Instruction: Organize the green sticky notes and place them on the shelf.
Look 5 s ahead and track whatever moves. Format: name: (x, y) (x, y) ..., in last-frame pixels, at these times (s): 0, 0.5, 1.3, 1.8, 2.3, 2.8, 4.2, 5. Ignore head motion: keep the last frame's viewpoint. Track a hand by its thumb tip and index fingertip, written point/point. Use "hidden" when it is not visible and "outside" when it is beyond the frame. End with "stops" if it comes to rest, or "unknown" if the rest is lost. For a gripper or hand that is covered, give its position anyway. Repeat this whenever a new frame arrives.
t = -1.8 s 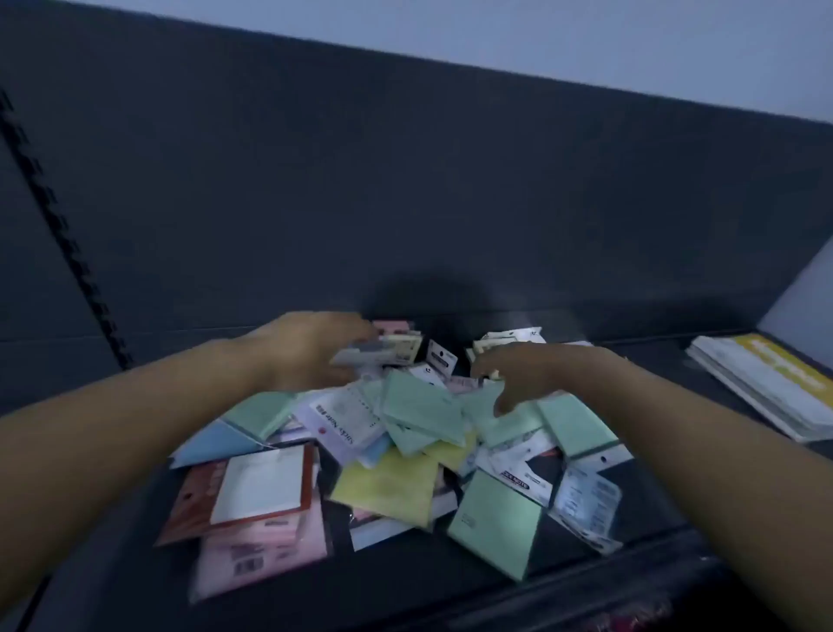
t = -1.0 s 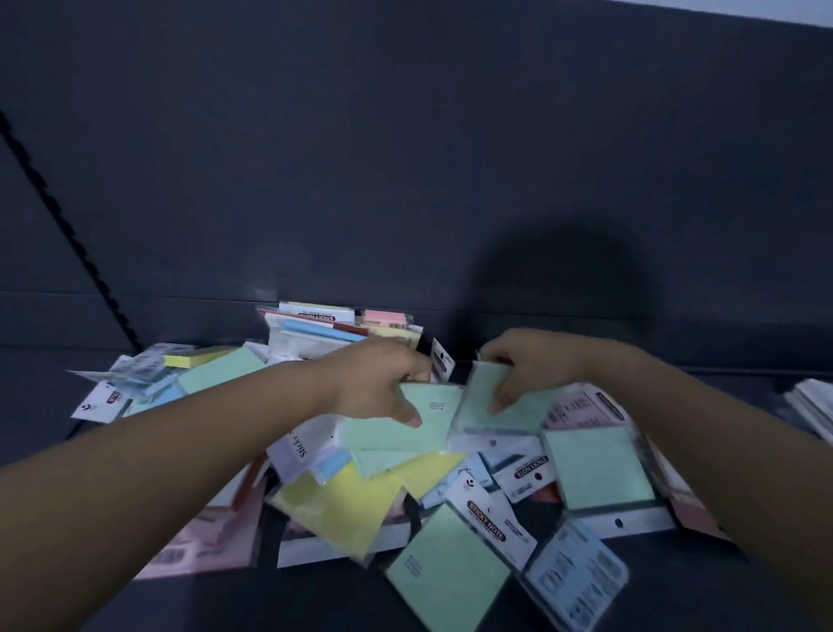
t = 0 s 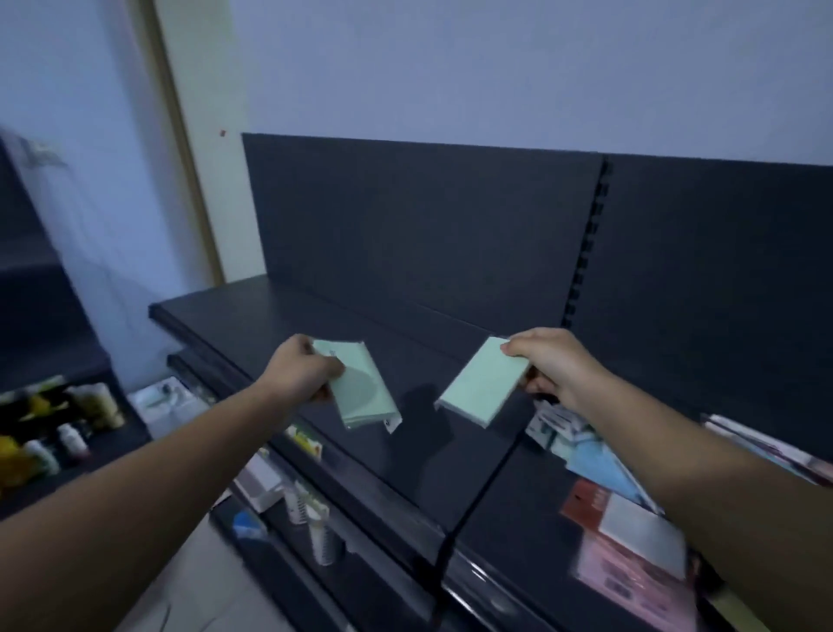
green sticky note pack: (357, 383) (208, 367) (218, 296) (224, 267) (255, 270) (257, 273) hidden hidden
green sticky note pack: (484, 381) (329, 374) (275, 282) (248, 262) (260, 271) (259, 271) hidden hidden
left hand: (339, 362)/(331, 351) (168, 344)/(164, 341) (190, 285)/(193, 285) (209, 267)/(210, 261) (250, 277)/(260, 271) (254, 273)/(261, 272) (469, 477)/(492, 480) outside
right hand: (504, 350)/(500, 349) (358, 360)/(355, 354) (295, 277)/(293, 277) (267, 268)/(265, 266) (276, 287)/(280, 283) (263, 281)/(280, 281) outside outside

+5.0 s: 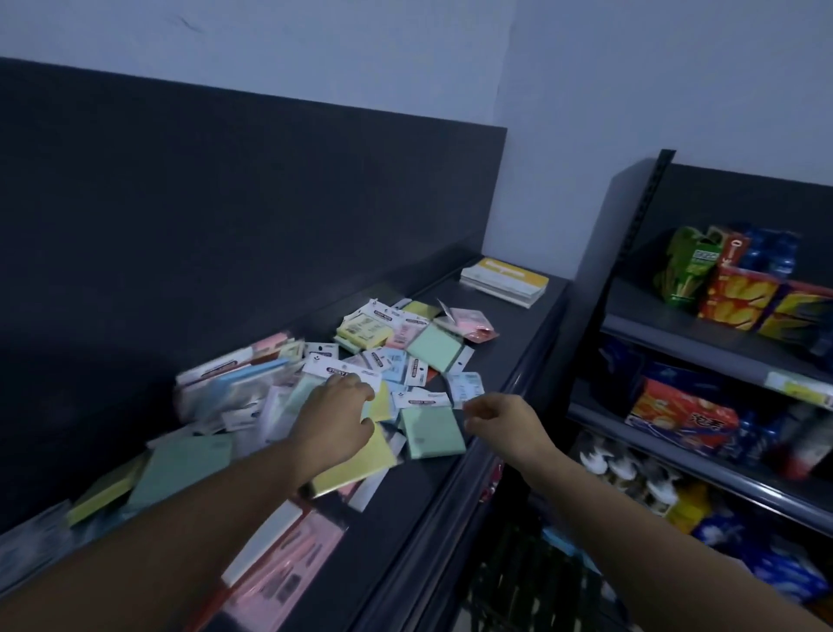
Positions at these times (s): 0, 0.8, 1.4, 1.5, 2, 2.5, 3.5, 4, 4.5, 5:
pink sticky note pack: hidden (416, 324) (425, 331) (426, 329) (417, 292) (321, 411) hidden hidden hidden hidden
pink sticky note pack: (469, 321) (478, 308) (466, 311) (468, 311) (484, 277) (372, 364) hidden hidden hidden hidden
left hand: (369, 409)/(375, 383) (409, 330)/(399, 337) (442, 354)/(414, 332) (430, 344)/(416, 334) (401, 281)/(400, 284) (283, 441)/(299, 421) unknown
right hand: (468, 420)/(461, 408) (491, 324)/(489, 315) (481, 329)/(462, 305) (480, 322)/(462, 307) (493, 286)/(501, 291) (392, 356)/(382, 345) unknown

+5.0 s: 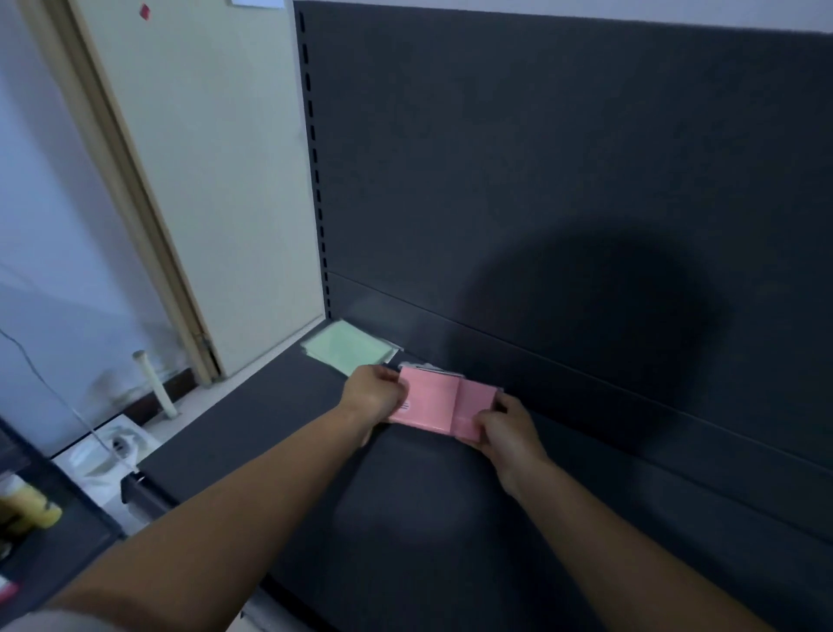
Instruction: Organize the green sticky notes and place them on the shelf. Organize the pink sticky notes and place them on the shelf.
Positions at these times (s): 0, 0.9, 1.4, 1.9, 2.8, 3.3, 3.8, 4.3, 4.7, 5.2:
pink sticky note pack: (427, 399) (415, 383) hidden hidden hidden hidden hidden hidden (422, 388) (422, 388)
pink sticky note pack: (474, 410) (455, 403) stops
left hand: (403, 388)/(411, 385) (470, 411)/(475, 364) outside unknown
right hand: (479, 426)/(472, 395) (510, 449)/(518, 432) unknown

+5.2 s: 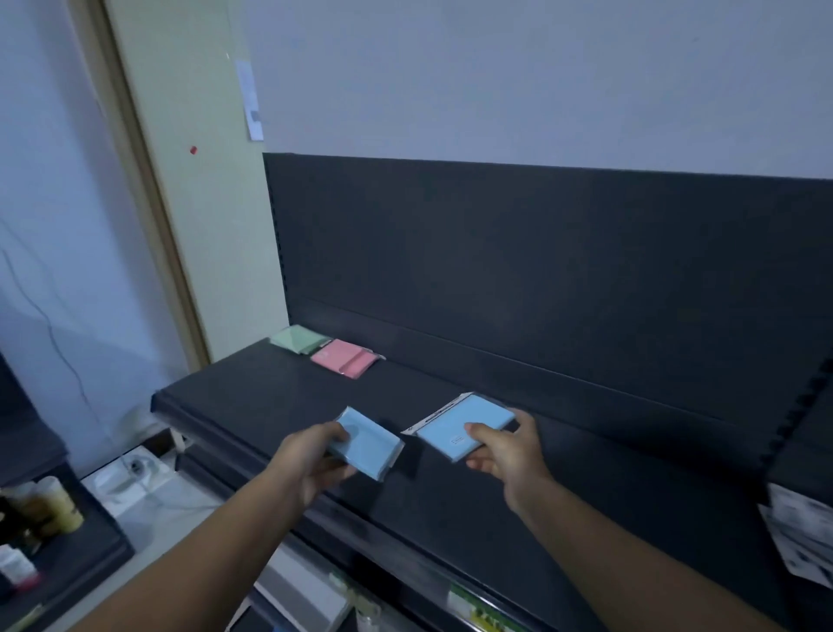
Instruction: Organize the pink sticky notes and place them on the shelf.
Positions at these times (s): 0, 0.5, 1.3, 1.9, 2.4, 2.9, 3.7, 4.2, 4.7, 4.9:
blue sticky note pack: (367, 443) (358, 405) (407, 390) (404, 389) (397, 389) stops
blue sticky note pack with white header: (462, 426) (433, 408) (421, 385) (414, 391) stops
small yellow sticky note pack: outside outside outside outside outside outside outside outside (830, 524) (738, 518)
left hand: (349, 439)/(347, 435) (342, 408)/(348, 395) (386, 390)/(399, 380) (393, 391)/(399, 365) (506, 438)/(520, 417) outside outside outside (814, 510)/(818, 502) (721, 510)/(708, 500)
right hand: (467, 429)/(493, 412) (457, 404)/(457, 402) (410, 377)/(418, 375) (424, 376)/(429, 399) (581, 499)/(580, 501) outside outside outside outside outside

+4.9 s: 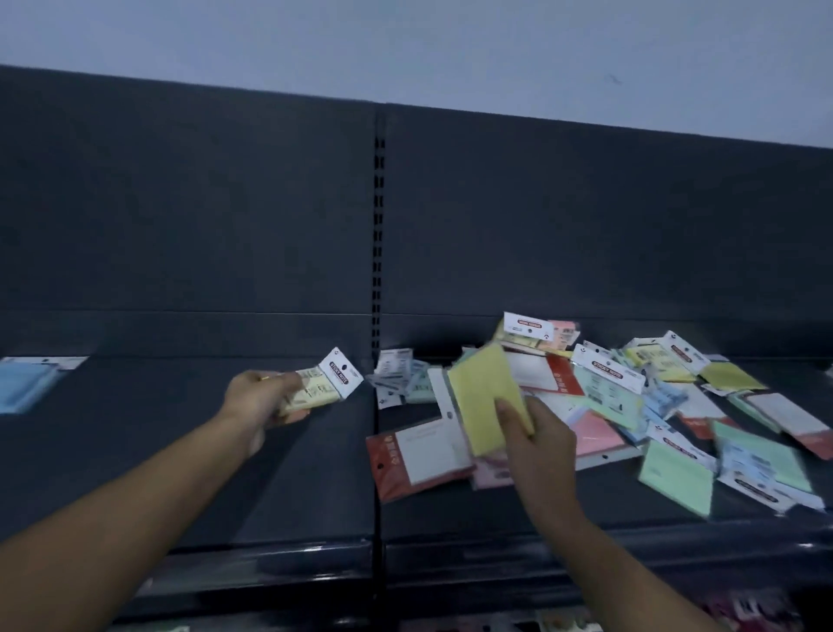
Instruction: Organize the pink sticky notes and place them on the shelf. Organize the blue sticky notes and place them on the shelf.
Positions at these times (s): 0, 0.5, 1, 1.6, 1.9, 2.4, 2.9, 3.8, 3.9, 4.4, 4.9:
small yellow sticky note pack: (316, 384) (76, 415) (59, 400) (124, 371) (127, 366) (134, 364) stops
large yellow sticky note pack: (487, 397) (205, 426) (129, 392) (155, 384) (142, 374) stops
red and white note pack: (422, 455) (422, 455) (422, 455) (422, 455) (422, 455) (422, 455) (422, 455) (428, 440) (433, 433) (411, 406) (331, 463)
red and white note pack: (540, 373) (540, 373) (540, 373) (540, 373) (540, 373) (540, 373) (540, 373) (540, 373) (540, 373) (521, 359) (391, 402)
left hand: (302, 383)/(296, 380) (48, 421)/(52, 419) (48, 412)/(46, 383) (117, 396)/(113, 375) (123, 379)/(116, 355) (129, 382)/(118, 359) (247, 466)/(258, 411) (411, 468)/(411, 403) (408, 440)/(416, 405) (400, 365)/(405, 369) (306, 465)/(322, 440)
right hand: (500, 400)/(494, 419) (208, 426)/(240, 405) (138, 394)/(138, 389) (124, 403)/(148, 373) (113, 388)/(147, 356) (124, 391)/(171, 357) (275, 485)/(310, 459) (550, 423)/(568, 403) (558, 409)/(568, 400) (535, 363)/(537, 368) (412, 369)/(411, 371)

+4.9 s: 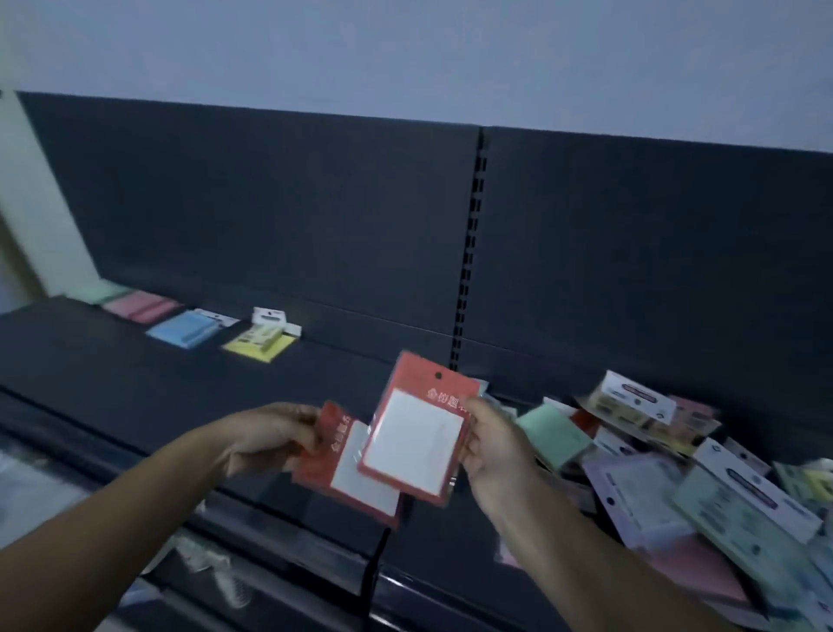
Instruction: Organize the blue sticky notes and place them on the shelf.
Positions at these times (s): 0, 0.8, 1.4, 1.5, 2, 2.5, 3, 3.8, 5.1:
red and white note pack: (351, 466) (307, 374) (297, 365) stops
red and white note pack: (418, 427) (317, 372) (300, 364) stops
purple sticky note pack: (638, 496) (638, 496) (638, 496) (638, 496) (638, 496) (638, 496) (641, 454) (531, 413) (515, 412)
left hand: (325, 458)/(350, 441) (290, 369)/(293, 346) (323, 364)/(334, 344) (348, 378)/(357, 357) (595, 526)/(602, 488) (614, 560)/(617, 508) (560, 484)/(602, 471) (484, 408)/(502, 395) (476, 434)/(500, 417)
right hand: (450, 400)/(445, 402) (324, 361)/(334, 353) (332, 360)/(352, 341) (360, 369)/(380, 346) (708, 578)/(737, 526) outside (747, 572)/(759, 587) (652, 472)/(646, 450) (609, 411)/(613, 428)

